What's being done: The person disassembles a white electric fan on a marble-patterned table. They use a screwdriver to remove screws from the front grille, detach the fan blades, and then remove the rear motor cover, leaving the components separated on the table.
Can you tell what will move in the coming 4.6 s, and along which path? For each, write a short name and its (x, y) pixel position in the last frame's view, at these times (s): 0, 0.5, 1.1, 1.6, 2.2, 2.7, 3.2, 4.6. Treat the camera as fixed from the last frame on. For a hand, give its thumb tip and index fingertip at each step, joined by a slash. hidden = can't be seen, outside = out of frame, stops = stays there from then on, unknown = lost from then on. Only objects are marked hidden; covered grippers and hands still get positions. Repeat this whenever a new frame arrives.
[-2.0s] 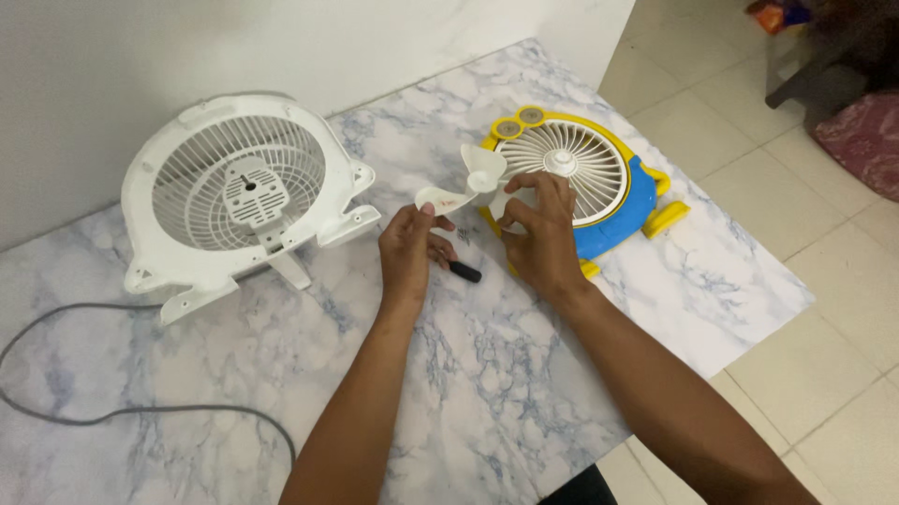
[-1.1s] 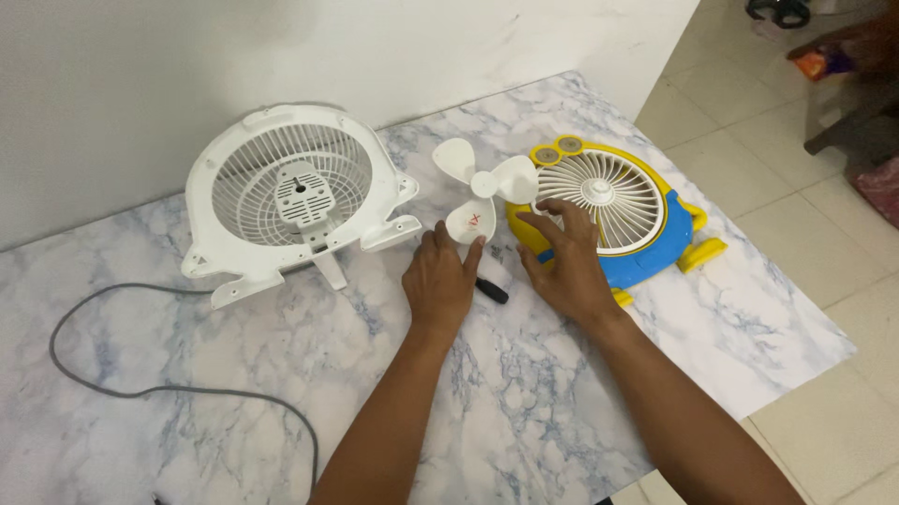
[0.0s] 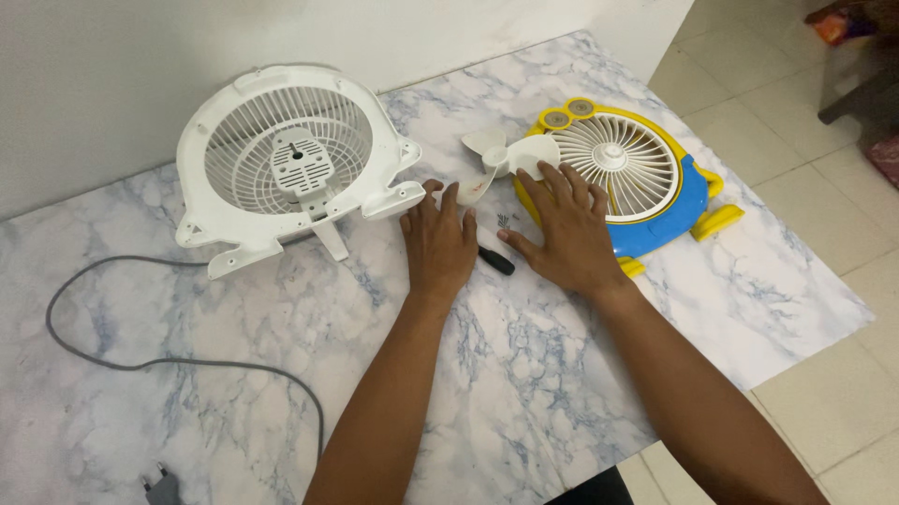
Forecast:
left hand: (471, 212)/(455, 185) (471, 219)/(459, 187) (481, 225)/(454, 183) (457, 258)/(454, 219) (205, 261)/(223, 261) (208, 270)/(241, 253) (202, 267)/(253, 267) (476, 286)/(470, 265)
right hand: (501, 237)/(522, 172) (504, 236)/(524, 168) (506, 231)/(527, 168) (526, 208)/(539, 169) (431, 164)/(422, 183) (434, 160)/(386, 183) (333, 198)/(335, 181) (516, 222)/(508, 213)

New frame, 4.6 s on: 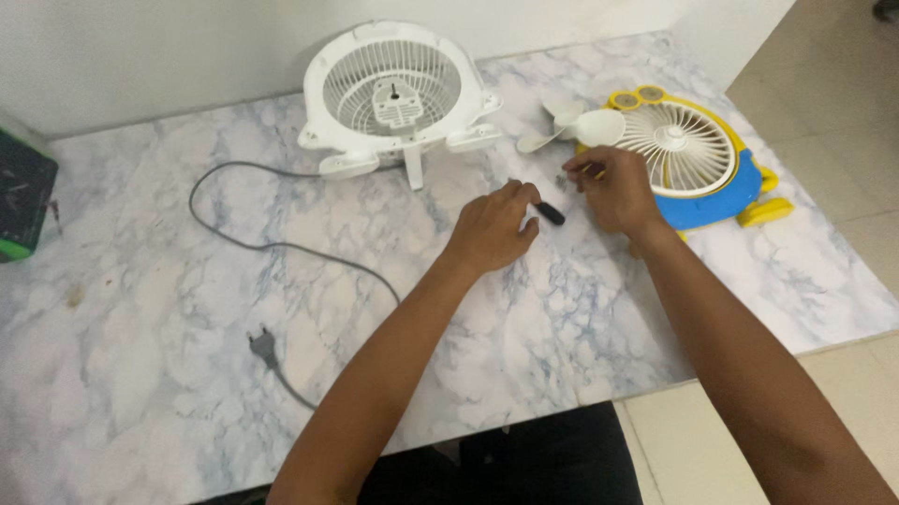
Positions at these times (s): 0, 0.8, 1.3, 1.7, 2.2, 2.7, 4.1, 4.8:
left hand: (533, 220)/(530, 202) (556, 202)/(551, 178) (555, 204)/(558, 185) (555, 203)/(554, 182) (548, 199)/(550, 171) (510, 186)/(515, 153) (341, 199)/(352, 185) (348, 217)/(330, 176)
right hand: (576, 177)/(570, 168) (574, 182)/(565, 171) (577, 180)/(568, 170) (577, 183)/(567, 170) (581, 178)/(573, 167) (567, 155)/(567, 144) (488, 163)/(477, 146) (487, 186)/(479, 153)

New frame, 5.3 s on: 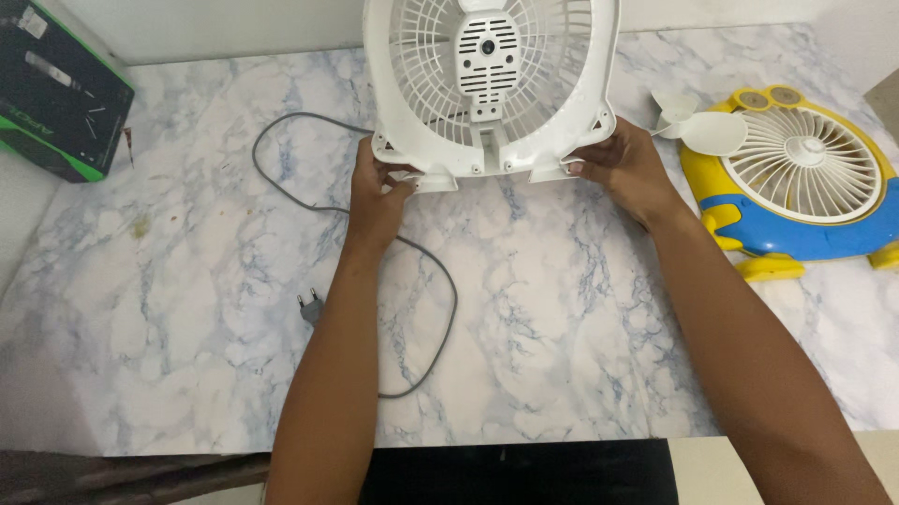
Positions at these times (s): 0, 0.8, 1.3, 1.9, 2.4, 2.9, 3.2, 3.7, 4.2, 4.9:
white fan housing with motor: (487, 56) (478, 93) (478, 82) (507, 91) (515, 89) (517, 98) (519, 98) (518, 94) (524, 97) (525, 97)
black-handled screwdriver: hidden hidden (606, 199) (529, 162) (536, 155) (529, 155) (530, 161) (531, 157) (524, 152) (525, 139)
left hand: (414, 184)/(401, 141) (427, 168)/(415, 162) (438, 161)/(429, 149) (467, 195)/(466, 171) (470, 201)/(470, 178) (472, 206)/(474, 180) (473, 207)/(475, 180) (407, 161)/(443, 167) (438, 128)/(457, 114) (427, 131)/(462, 120)
right hand: (574, 171)/(572, 130) (564, 187)/(587, 148) (611, 210)/(615, 197) (537, 171)/(533, 158) (534, 158)/(528, 144) (535, 155)/(528, 156) (532, 171)/(524, 155) (552, 147)/(544, 144) (542, 156)/(539, 155) (532, 161)/(535, 151)

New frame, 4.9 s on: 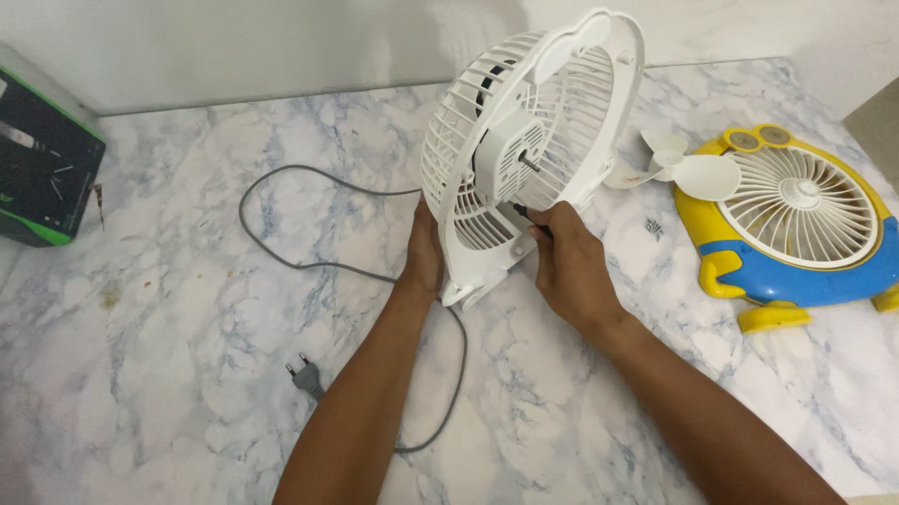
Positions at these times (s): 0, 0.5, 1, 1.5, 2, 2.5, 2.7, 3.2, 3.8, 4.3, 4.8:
right hand: (535, 229)/(538, 219) (530, 222)/(531, 206) (536, 214)/(539, 218) (550, 206)/(546, 216) (535, 219)/(542, 212) (536, 215)/(542, 216) (533, 217)/(546, 208) (535, 219)/(537, 207) (536, 219)/(547, 213) (544, 210)/(566, 191) (548, 204)/(567, 187)

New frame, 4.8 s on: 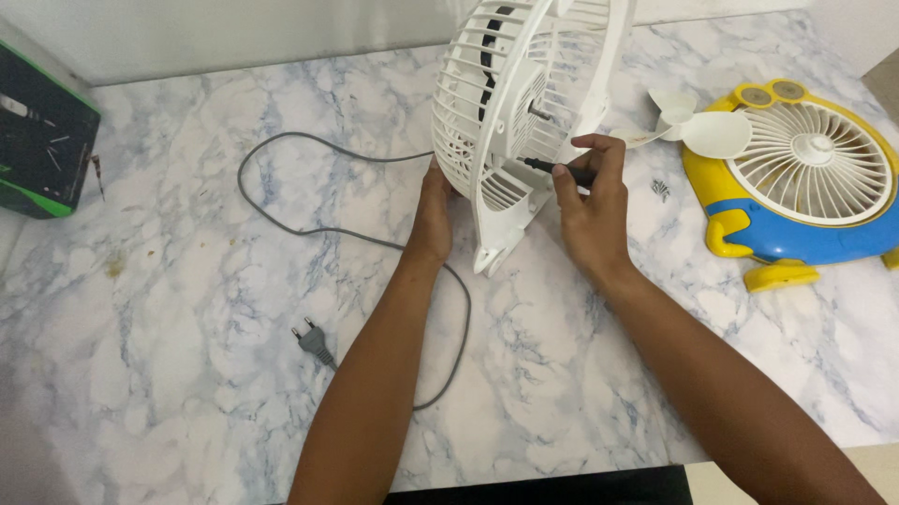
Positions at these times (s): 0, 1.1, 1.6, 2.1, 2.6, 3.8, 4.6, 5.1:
right hand: (556, 161)/(576, 142) (555, 172)/(567, 144) (562, 163)/(569, 150) (553, 174)/(559, 161) (551, 163)/(558, 177) (556, 162)/(551, 167) (548, 171)/(552, 163) (545, 175)/(549, 167)

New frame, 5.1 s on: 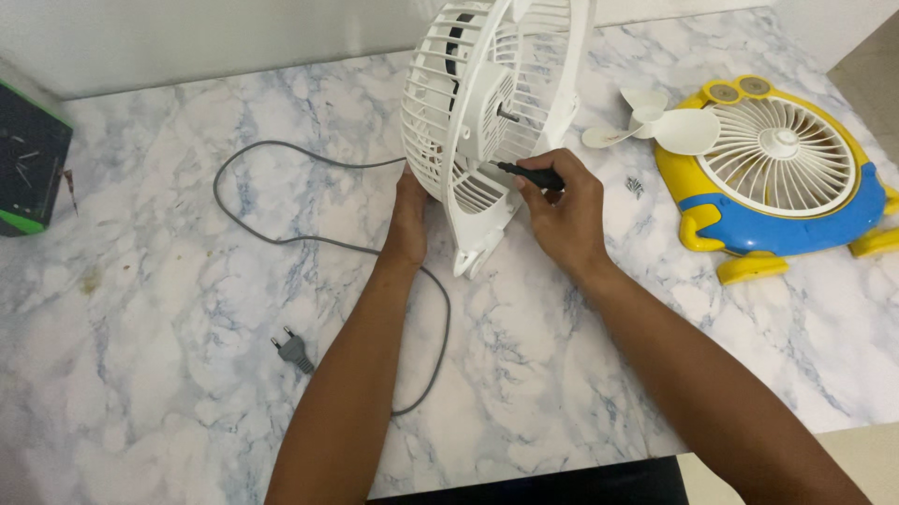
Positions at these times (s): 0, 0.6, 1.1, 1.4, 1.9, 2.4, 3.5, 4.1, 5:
white fan housing with motor: (493, 114) (492, 110) (494, 111) (489, 115) (491, 113) (479, 91) (465, 82) (475, 86) (497, 88)
black-handled screwdriver: (524, 173) (517, 168) (550, 167) (563, 207) (562, 206) (562, 206) hidden hidden hidden
left hand: (406, 168)/(428, 138) (405, 167)/(429, 140) (395, 173)/(417, 136) (400, 174)/(419, 134) (479, 254)/(411, 126) (413, 187)/(402, 140) (386, 159)/(389, 136) (395, 160)/(398, 140) (402, 160)/(403, 131)
right hand: (519, 178)/(522, 170) (521, 168)/(524, 168) (556, 167)/(563, 162) (571, 155)/(582, 185) (576, 152)/(589, 162) (569, 159)/(613, 126) (445, 160)/(506, 59) (449, 140)/(494, 82) (449, 112)/(524, 62)

